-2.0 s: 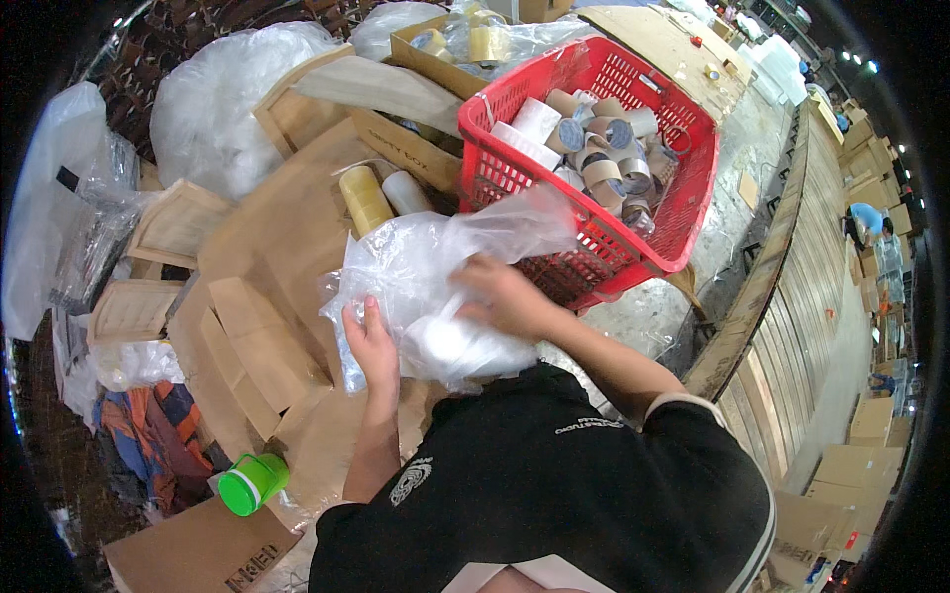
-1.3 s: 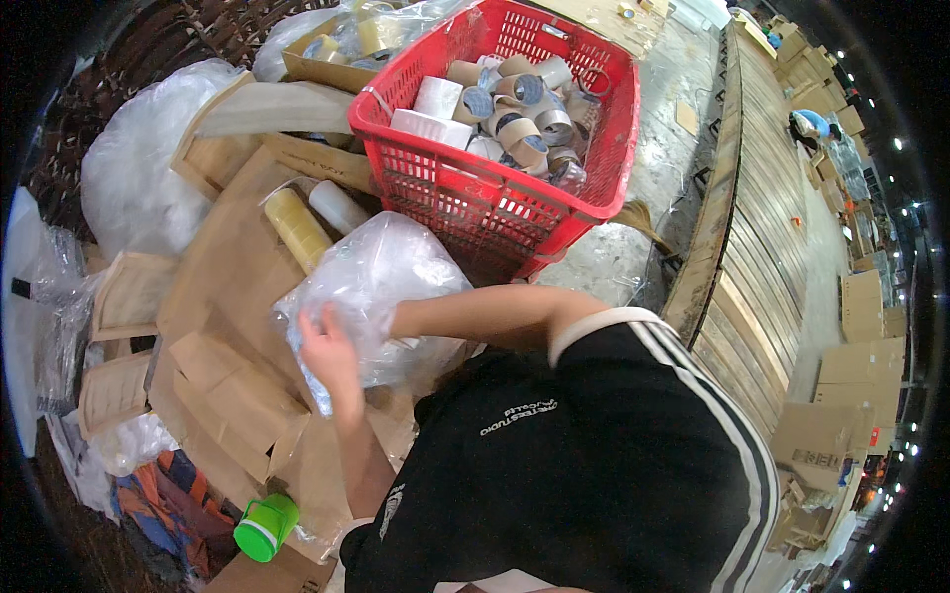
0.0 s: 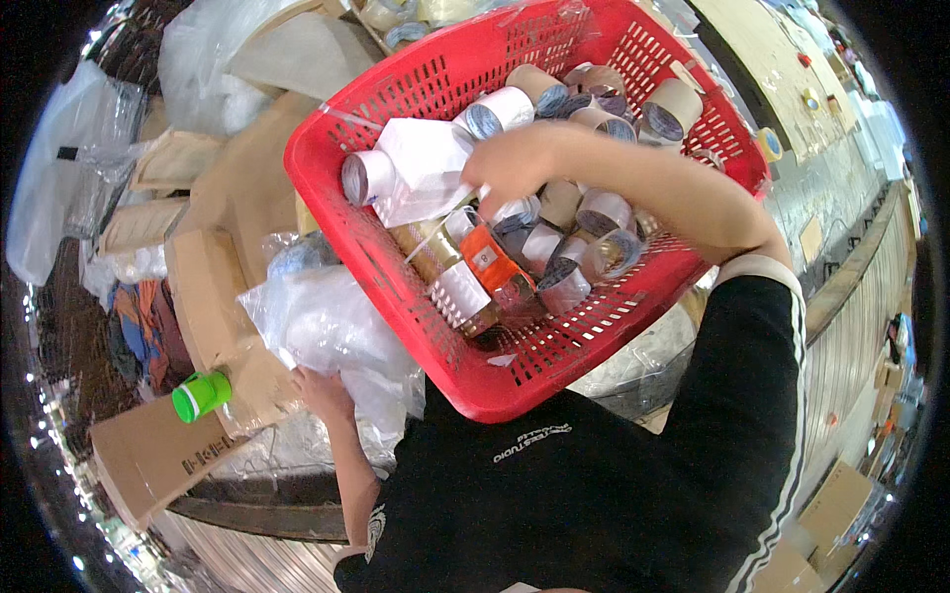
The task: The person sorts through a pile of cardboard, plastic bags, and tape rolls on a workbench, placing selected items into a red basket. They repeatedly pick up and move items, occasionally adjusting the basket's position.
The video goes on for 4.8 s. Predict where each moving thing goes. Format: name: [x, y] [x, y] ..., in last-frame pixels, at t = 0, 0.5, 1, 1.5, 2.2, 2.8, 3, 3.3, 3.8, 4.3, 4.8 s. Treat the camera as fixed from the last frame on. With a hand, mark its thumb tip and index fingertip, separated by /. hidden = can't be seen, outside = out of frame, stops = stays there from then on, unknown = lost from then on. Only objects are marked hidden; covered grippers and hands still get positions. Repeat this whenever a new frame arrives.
translucent bag of white scraps: [335, 335] [337, 319] [340, 323] [339, 321] [345, 320] [320, 319] [327, 305] [335, 302] [334, 309] [329, 304] [341, 310]
orange tape dispenser: [497, 267] [499, 273] [478, 122] outside hidden hidden hidden hidden hidden hidden hidden
left hand: [331, 373]/[296, 358] [330, 352]/[303, 343] [339, 357]/[307, 350] [344, 350]/[317, 336] [343, 349]/[324, 335] [288, 335]/[272, 319] [291, 315]/[280, 299] [305, 310]/[305, 297] [297, 305]/[300, 292] [299, 296]/[304, 288] [306, 302]/[311, 306]
right hand: [493, 207]/[494, 191] [465, 275]/[465, 243] [532, 120]/[518, 84] outside [511, 19]/[512, 0] outside unknown

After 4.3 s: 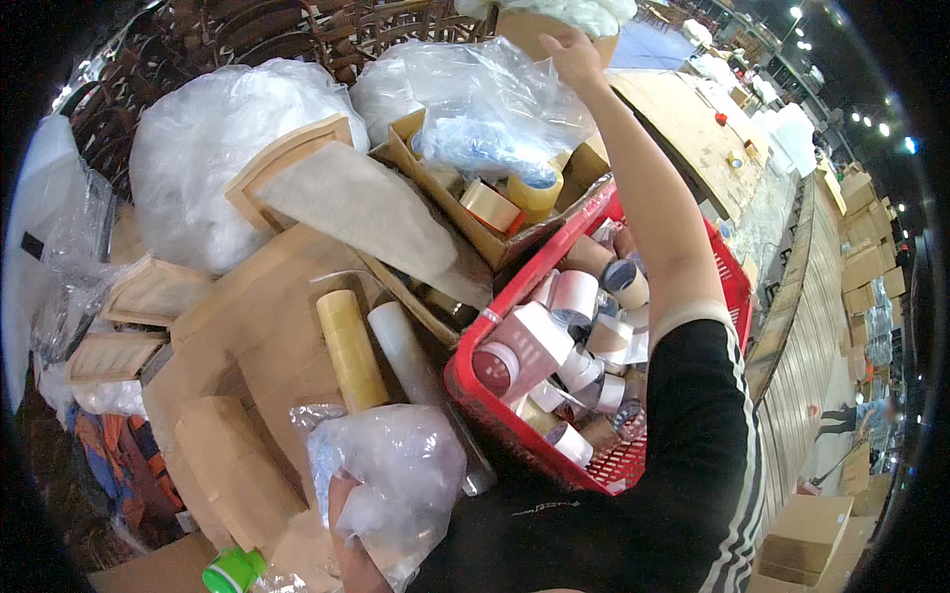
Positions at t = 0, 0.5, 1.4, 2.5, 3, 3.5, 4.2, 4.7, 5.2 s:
translucent bag of white scraps: [398, 477] [398, 477] [404, 457] outside outside outside [252, 571] [248, 563] [365, 502]
loose clear bag with blue packets: [490, 116] [498, 121] [471, 187] [471, 187] [471, 187] [471, 187] [471, 187] hidden hidden
small full bag of blue packets: [321, 452] [321, 452] [321, 452] [321, 452] [353, 460] [331, 468] [508, 70] [485, 165] [485, 165]
left hand: [363, 474]/[362, 463] [358, 474]/[361, 476] [366, 460]/[369, 447] outside outside outside outside outside/[181, 582] [313, 552]/[304, 529]
right hand: [537, 45]/[549, 39] [560, 81]/[556, 84] [463, 303]/[450, 259] [333, 367]/[344, 346] [370, 434]/[374, 427] [325, 470]/[332, 458] [615, 102]/[623, 127] [687, 344]/[695, 325] [573, 322]/[555, 277]

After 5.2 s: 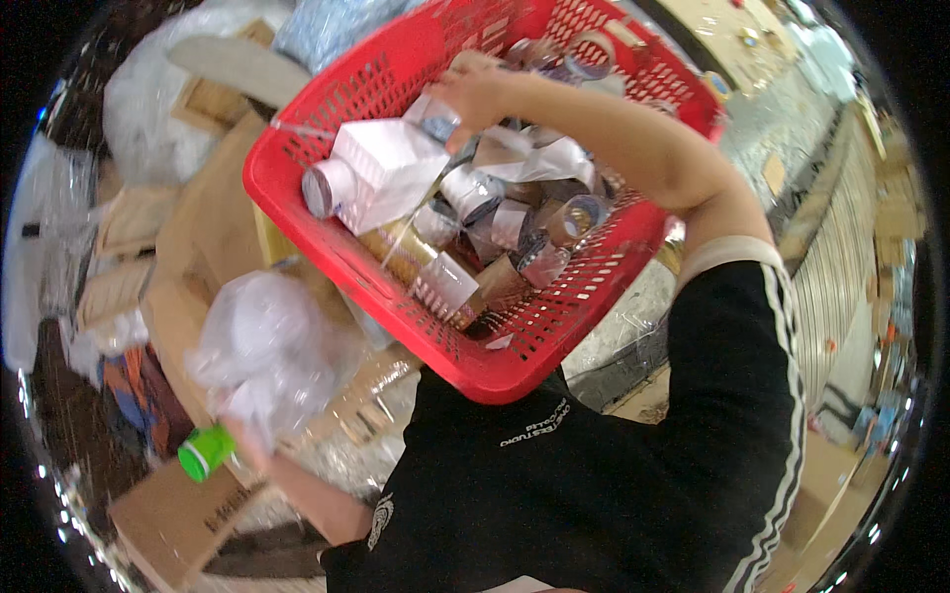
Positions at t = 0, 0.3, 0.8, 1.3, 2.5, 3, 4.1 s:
translucent bag of white scraps: [270, 350] [305, 367] [315, 355] [317, 357] [265, 412] [237, 429] [290, 390]
white foam block: [389, 169] [389, 169] [396, 179] [390, 159] [257, 382] [260, 445] [308, 373]
left hand: [216, 396]/[217, 377] [285, 406]/[291, 392] [321, 375]/[306, 374] [313, 391]/[292, 382] [250, 414]/[268, 423] [220, 430]/[234, 430] [274, 455]/[279, 450]
right hand: [460, 140]/[435, 95] [445, 113]/[407, 73] [435, 184]/[386, 122] [420, 158]/[370, 84] [307, 408]/[269, 369] [308, 452]/[253, 425] [289, 396]/[277, 372]

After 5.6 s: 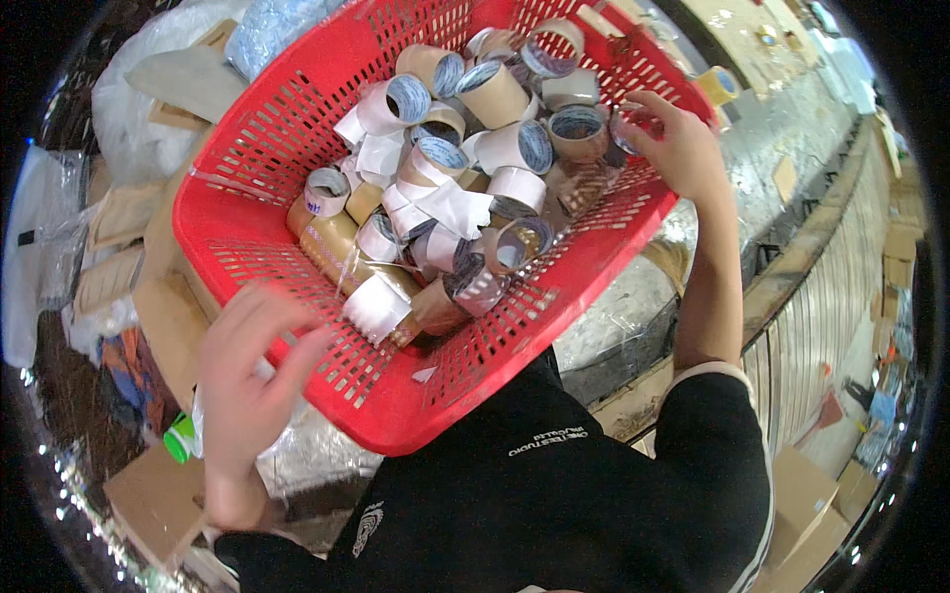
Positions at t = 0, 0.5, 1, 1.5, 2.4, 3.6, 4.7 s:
yellowish tape roll: hidden hidden [549, 204] [549, 204] [465, 185] [715, 66] hidden
crumpled clear plastic wrap: hidden hidden hidden hidden [541, 205] [487, 225] [430, 16]
white wrapping scrap: [442, 205] [442, 205] [442, 205] [348, 184] hidden [419, 196] [419, 196]
left hand: [313, 335]/[302, 328] [493, 264]/[492, 246] [393, 207]/[396, 174] [381, 250]/[383, 242] [480, 135]/[462, 147] [489, 250]/[455, 204] [382, 0]/outside
right hand: [630, 129]/[638, 97] [648, 120]/[656, 104] [641, 110]/[649, 89] [640, 113]/[649, 89] [632, 102]/[641, 85] [707, 69]/[727, 41] outside

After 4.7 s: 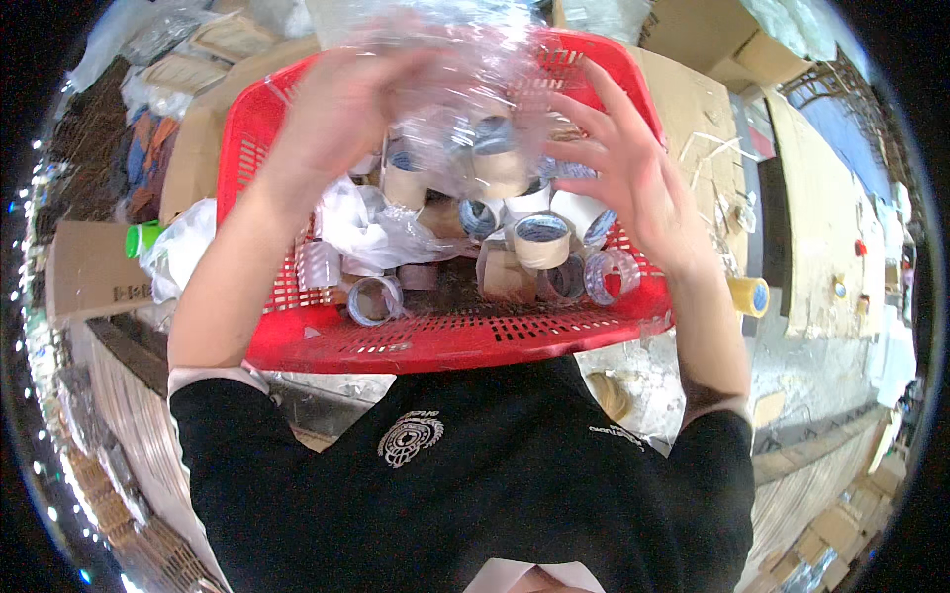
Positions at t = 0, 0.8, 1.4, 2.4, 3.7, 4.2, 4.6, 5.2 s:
crumpled clear plastic wrap: [453, 89] [718, 265] [697, 227] hidden [603, 170] [659, 126] [496, 163] [559, 282]
white wrapping scrap: [371, 230] [343, 202] [254, 238] [334, 297] [406, 270] [231, 254] [284, 175] [416, 194]
left hand: [414, 60]/[426, 30] [392, 243]/[392, 235] [205, 192]/[210, 183] [342, 256]/[334, 263] [405, 245]/[396, 241] [136, 241]/[138, 221] [214, 83]/[200, 73] [265, 197]/[316, 155]
right hand: [622, 135]/[584, 83] [722, 275]/[720, 268] [708, 236]/[712, 235] [819, 170]/[825, 174] [633, 157]/[643, 141] [652, 160]/[659, 142] [425, 50]/outside [524, 169]/[531, 153]

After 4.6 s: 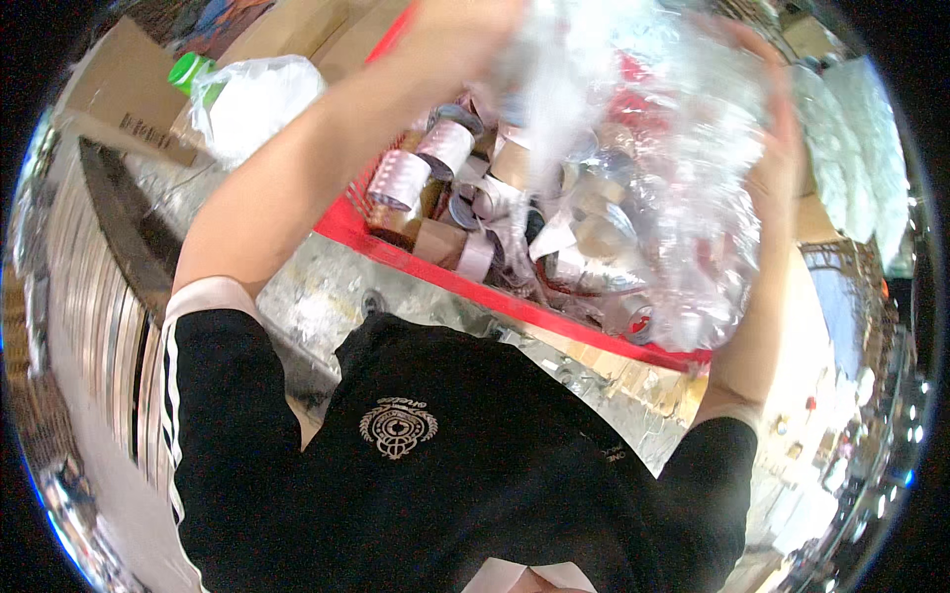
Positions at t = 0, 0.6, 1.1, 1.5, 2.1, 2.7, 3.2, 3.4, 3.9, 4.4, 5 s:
translucent bag of white scraps: [258, 104] [258, 104] [258, 104] [258, 104] [239, 108] [242, 105] [253, 111] [277, 101] [313, 87] [290, 87] [301, 92]
crumpled clear plastic wrap: [698, 193] [648, 306] [703, 331] [852, 290] [383, 36] [224, 174] hidden hidden [248, 138] [246, 152] hidden
white wrapping scrap: [564, 74] [650, 196] [672, 205] [739, 286] outside [205, 122] [221, 114] [227, 111] [245, 103] [256, 100] hidden
left hand: outside [533, 74]/[570, 83] [609, 129]/[613, 127] [521, 280]/[532, 259] [222, 104]/[216, 69] [206, 127]/[213, 114] [202, 104]/[191, 93] [236, 91]/[221, 72] [248, 103]/[252, 91] [232, 92]/[234, 80] [244, 85]/[248, 81]
right hand: [710, 95]/[737, 31] [667, 207]/[670, 199] [689, 254]/[700, 239] [870, 333]/[881, 331] outside [221, 115]/[235, 88] unknown

